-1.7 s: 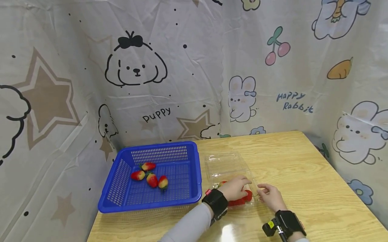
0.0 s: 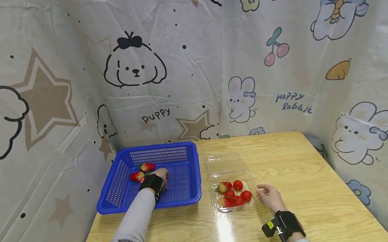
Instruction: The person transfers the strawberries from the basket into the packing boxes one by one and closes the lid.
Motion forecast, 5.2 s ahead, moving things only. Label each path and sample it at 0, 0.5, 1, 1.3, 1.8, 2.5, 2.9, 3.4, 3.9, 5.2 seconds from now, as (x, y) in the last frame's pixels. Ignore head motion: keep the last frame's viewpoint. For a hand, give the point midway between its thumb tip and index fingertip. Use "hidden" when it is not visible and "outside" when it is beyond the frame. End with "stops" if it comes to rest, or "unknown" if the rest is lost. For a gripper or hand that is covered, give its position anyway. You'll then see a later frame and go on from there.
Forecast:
red and yellow strawberry: (168, 175) (175, 166) (182, 156) (204, 150) (234, 175) (237, 188) stops
left hand: (164, 181) (165, 181) (178, 161) (203, 148) (232, 171) (234, 186) (235, 185) (233, 173) (192, 128) (153, 179)

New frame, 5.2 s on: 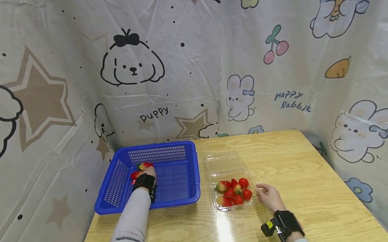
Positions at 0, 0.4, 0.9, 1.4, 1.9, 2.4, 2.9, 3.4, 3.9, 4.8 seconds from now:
red and yellow strawberry: hidden (159, 178) (186, 156) (224, 159) (227, 186) (226, 189) (224, 189) stops
left hand: (152, 179) (157, 176) (186, 150) (222, 157) (224, 183) (223, 185) (223, 185) (214, 170) (168, 129) (150, 172)

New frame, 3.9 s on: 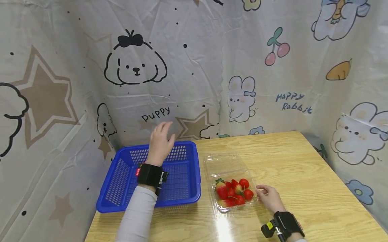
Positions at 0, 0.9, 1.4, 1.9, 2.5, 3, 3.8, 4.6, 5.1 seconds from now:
red and yellow strawberry: hidden hidden hidden hidden hidden (228, 159) (233, 183) stops
left hand: (170, 129) (151, 171) (150, 173) (152, 173) (184, 146) (226, 160) (230, 185) (228, 180) (197, 145)

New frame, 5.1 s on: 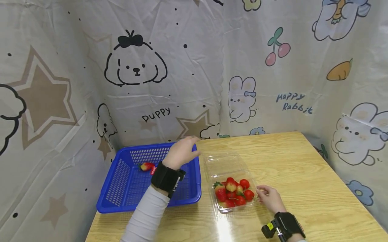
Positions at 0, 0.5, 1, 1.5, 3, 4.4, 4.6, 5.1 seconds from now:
red and yellow strawberry: (147, 167) (149, 166) (150, 166) (151, 165) (186, 138) (246, 190) (246, 190) (248, 195)
left hand: (197, 145) (158, 133) (150, 155) (150, 165) (184, 140) (241, 185) (242, 187) (242, 190)

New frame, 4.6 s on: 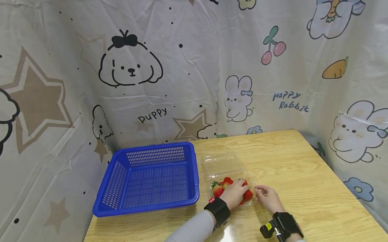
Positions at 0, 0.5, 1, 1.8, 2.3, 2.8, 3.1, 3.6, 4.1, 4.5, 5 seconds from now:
clear plastic clamshell box: (228, 182) (228, 182) (228, 182) (228, 182) (228, 182) (227, 182) (227, 180) (232, 184) (233, 190) stops
left hand: (240, 187) (241, 190) (215, 183) (212, 198) (211, 198) (210, 198) (210, 198) (211, 198) (210, 197) (210, 198) (212, 201)
right hand: (249, 187) (249, 187) (249, 187) (249, 185) (239, 157) (232, 159) (235, 155) (245, 158) (252, 177) (252, 186) (252, 191)

